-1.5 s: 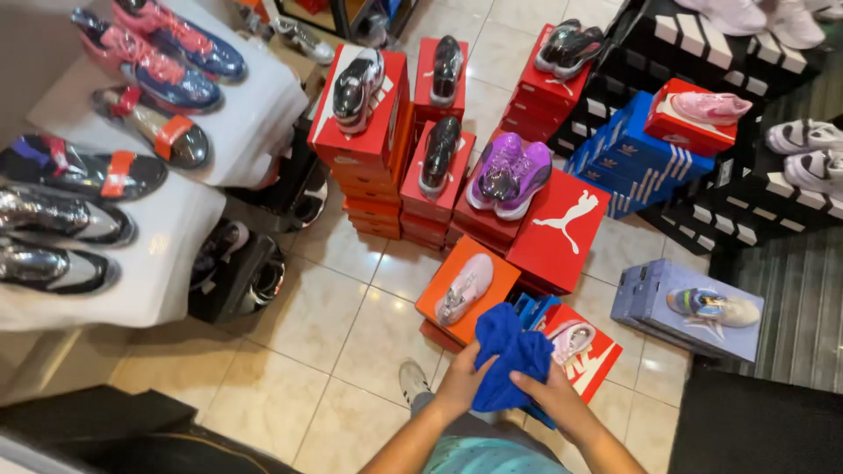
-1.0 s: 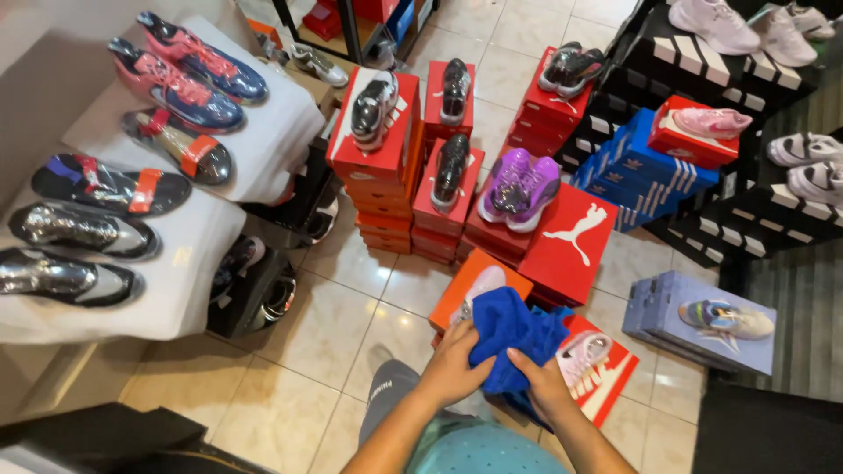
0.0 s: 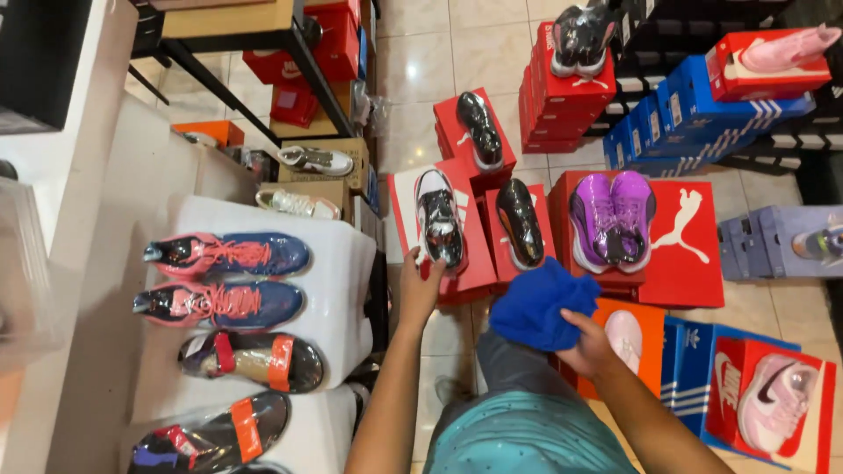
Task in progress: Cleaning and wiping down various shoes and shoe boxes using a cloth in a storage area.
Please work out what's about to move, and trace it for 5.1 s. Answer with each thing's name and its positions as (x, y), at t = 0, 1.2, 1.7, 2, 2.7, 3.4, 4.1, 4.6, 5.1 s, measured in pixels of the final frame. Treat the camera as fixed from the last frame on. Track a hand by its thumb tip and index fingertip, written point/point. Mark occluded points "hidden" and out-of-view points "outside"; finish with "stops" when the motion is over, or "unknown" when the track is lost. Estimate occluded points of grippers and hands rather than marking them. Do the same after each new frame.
blue cloth: (543, 307) (511, 242) (505, 231) (545, 172) (569, 163) (483, 174) (491, 150) (499, 121) (561, 138)
black and white Nike sneaker: (439, 220) (452, 202) (469, 176) (486, 198) (479, 187) (518, 114) (479, 176) (471, 223) (480, 198)
left hand: (444, 259)/(419, 248) (396, 178)/(417, 164) (434, 169)/(454, 153) (456, 186)/(480, 167) (442, 178)/(453, 154) (449, 200)/(466, 172) (455, 199)/(466, 175) (456, 194)/(470, 160) (427, 187)/(457, 166)
right hand: (562, 308)/(553, 295) (503, 252)/(496, 233) (480, 259)/(479, 244) (520, 190)/(554, 132) (583, 164)/(574, 155) (439, 239)/(441, 176) (472, 210)/(468, 151) (487, 176)/(504, 102) (542, 166)/(545, 145)

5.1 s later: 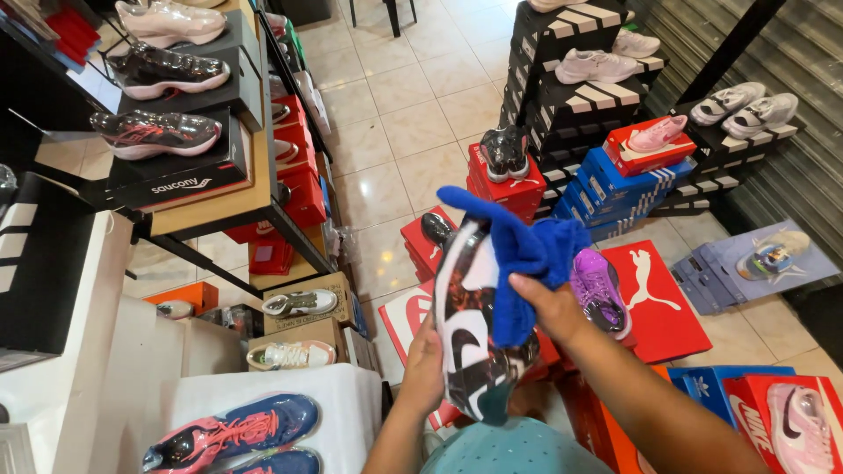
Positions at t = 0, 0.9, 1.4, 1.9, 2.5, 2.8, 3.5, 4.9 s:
blue cloth: (527, 257) (520, 261) (473, 333) (502, 362) (491, 294) (511, 277) (595, 301) (420, 458)
black and white Nike sneaker: (477, 323) (477, 320) (435, 269) (432, 272) (455, 293) (487, 346) (541, 306) (417, 361)
left hand: (432, 330)/(449, 300) (436, 316)/(452, 295) (449, 322)/(408, 283) (395, 303)/(409, 272) (425, 310)/(438, 286) (446, 325)/(467, 301) (572, 373)/(515, 294) (378, 386)/(403, 377)
right hand: (520, 284)/(515, 264) (518, 282)/(514, 254) (461, 376)/(444, 334) (494, 343)/(509, 296) (492, 316)/(492, 265) (514, 311)/(502, 265) (552, 342)/(570, 304) outside/(398, 461)

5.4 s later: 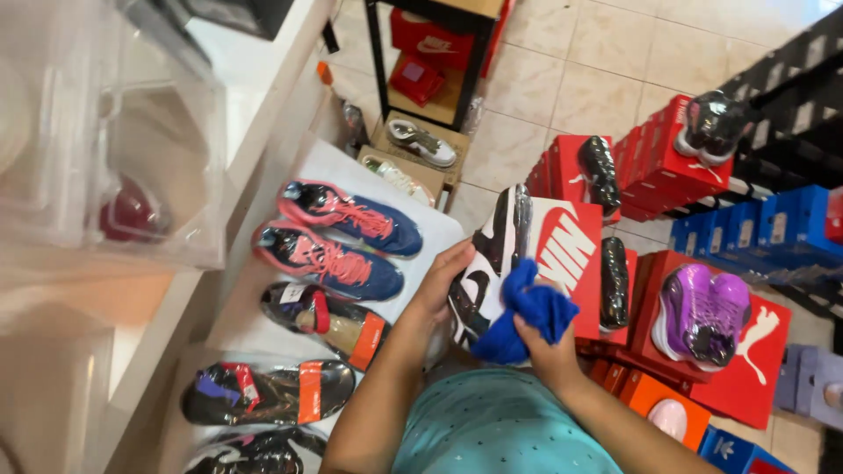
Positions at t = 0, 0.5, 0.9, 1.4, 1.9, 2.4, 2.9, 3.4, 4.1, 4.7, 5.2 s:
blue cloth: (527, 313) (432, 335) (331, 354) (485, 293) (618, 304) (587, 292) (563, 281) (569, 269) (571, 287) (686, 337) (811, 416)
black and white Nike sneaker: (490, 267) (361, 329) (284, 353) (275, 348) (305, 358) (305, 358) hidden hidden hidden hidden hidden
red Nike shoe box with large white logo: (560, 261) (560, 261) (560, 261) (560, 261) (557, 257) (562, 254) (552, 254) (564, 249) (572, 254) (701, 299) (821, 377)
left hand: (471, 253)/(482, 241) (375, 360)/(320, 337) (303, 367)/(260, 364) (348, 347)/(328, 335) (527, 276)/(506, 261) (522, 270)/(504, 250) (529, 265)/(504, 257) (521, 265)/(507, 257) (547, 269)/(522, 260) (672, 309)/(637, 289) (774, 378)/(743, 354)
right hand: (514, 314)/(526, 289) (427, 348)/(428, 320) (325, 363)/(326, 345) (485, 304)/(487, 279) (623, 301)/(630, 292) (584, 287)/(591, 274) (559, 278)/(580, 268) (561, 286)/(596, 261) (563, 304)/(594, 291) (677, 348)/(705, 347) (810, 422)/(820, 423)

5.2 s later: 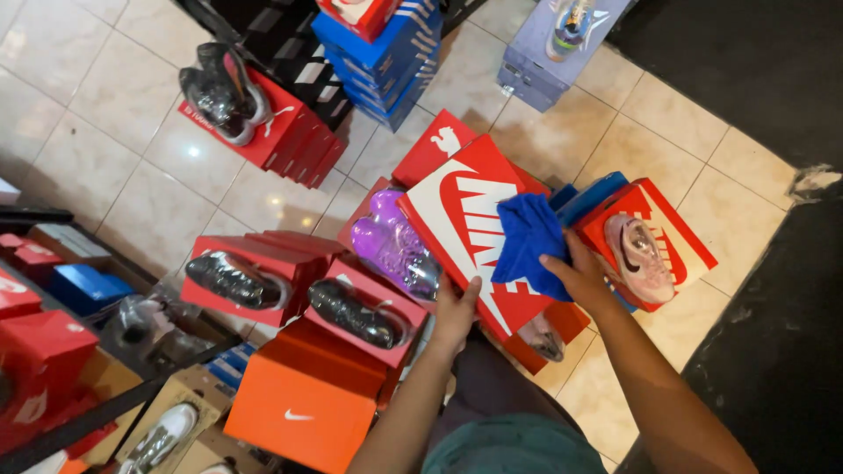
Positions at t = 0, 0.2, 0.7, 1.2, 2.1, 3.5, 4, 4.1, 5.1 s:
blue cloth: (531, 242) (536, 210) (488, 289) (298, 429) (249, 422) (255, 367) (237, 378) (238, 413) (273, 434)
red Nike shoe box with large white logo: (487, 234) (495, 199) (416, 266) (356, 391) outside (259, 472) (269, 458) (265, 461) outside
left hand: (477, 277)/(455, 266) (490, 242)/(473, 235) (415, 320)/(387, 295) (363, 432)/(341, 403) outside outside/(271, 461) (296, 466)/(277, 452) (292, 469)/(273, 453) outside/(245, 458)
right hand: (533, 258)/(544, 229) (541, 219)/(555, 199) (506, 305)/(504, 264) (320, 455)/(278, 439) (280, 450)/(245, 436) (222, 378)/(247, 345) (244, 386)/(230, 369) (279, 430)/(230, 437) (300, 450)/(260, 441)

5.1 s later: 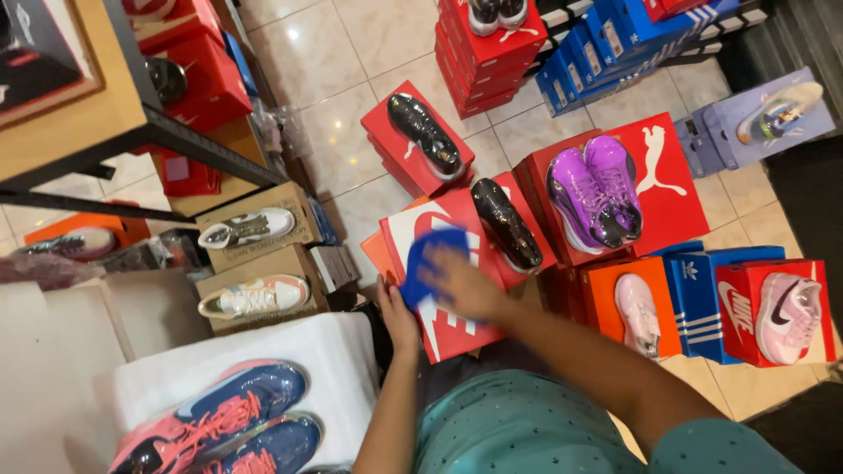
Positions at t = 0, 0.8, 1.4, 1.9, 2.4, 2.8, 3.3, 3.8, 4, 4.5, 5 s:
blue cloth: (432, 263) (461, 206) (469, 198) (547, 299) (470, 362) (523, 314) (418, 318) (432, 283) (446, 310) (456, 332) (529, 269)
red Nike shoe box with large white logo: (445, 276) (466, 273) (467, 270) (459, 260) (466, 263) (459, 264) (466, 266) (459, 265) (457, 263) (455, 264) (473, 256)
left hand: (392, 282)/(380, 272) (428, 261)/(400, 244) (433, 261)/(403, 245) (428, 256)/(397, 240) (432, 258)/(402, 242) (437, 267)/(409, 246) (416, 298)/(387, 294) (417, 266)/(410, 266) (424, 282)/(418, 282) (440, 305)/(434, 317) (516, 252)/(512, 229)
right hand: (441, 292)/(424, 260) (456, 199)/(463, 181) (459, 186)/(463, 185) (560, 273)/(546, 283) (476, 348)/(471, 352) (515, 320)/(502, 299) (479, 286)/(495, 219) (471, 288)/(499, 222) (471, 287)/(498, 224) (471, 288)/(497, 228) (581, 253)/(544, 220)

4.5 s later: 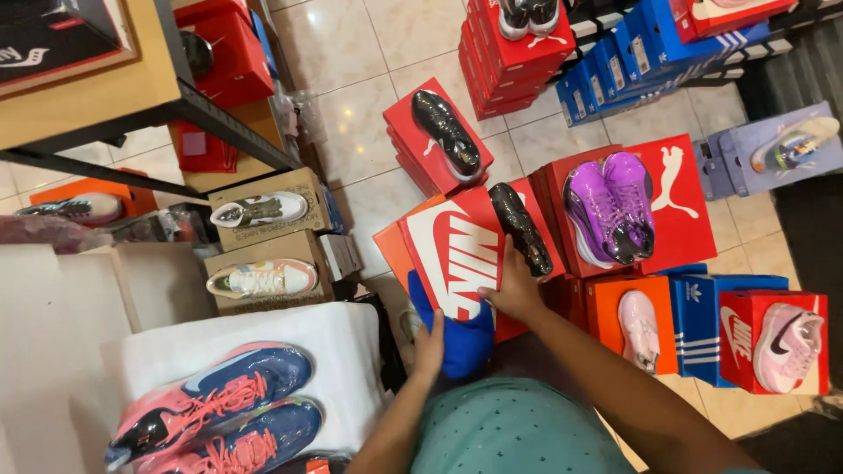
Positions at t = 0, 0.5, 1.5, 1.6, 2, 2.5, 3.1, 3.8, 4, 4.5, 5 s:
blue cloth: (460, 334) (542, 279) (577, 251) (565, 234) (547, 263) (554, 231) (552, 242) (511, 316) (417, 416) (459, 390) (518, 423)
red Nike shoe box with large white logo: (464, 267) (485, 261) (529, 263) (534, 267) (517, 271) (516, 273) (501, 275) (496, 295) (466, 309) (459, 287) (466, 319)
left hand: (446, 307)/(438, 317) (531, 261)/(528, 238) (594, 248)/(577, 215) (577, 216)/(552, 192) (562, 254)/(536, 225) (581, 218)/(554, 195) (572, 231)/(551, 210) (503, 317)/(486, 295) (389, 388)/(402, 388) (436, 339)/(419, 331) (471, 395)/(458, 381)
right hand: (477, 292)/(508, 235) (594, 268)/(557, 232) (611, 236)/(597, 218) (607, 243)/(592, 221) (600, 238)/(578, 226) (593, 234)/(570, 220) (588, 235)/(569, 228) (530, 285)/(536, 245) (474, 310)/(466, 274) (483, 274)/(481, 273) (525, 333)/(489, 292)

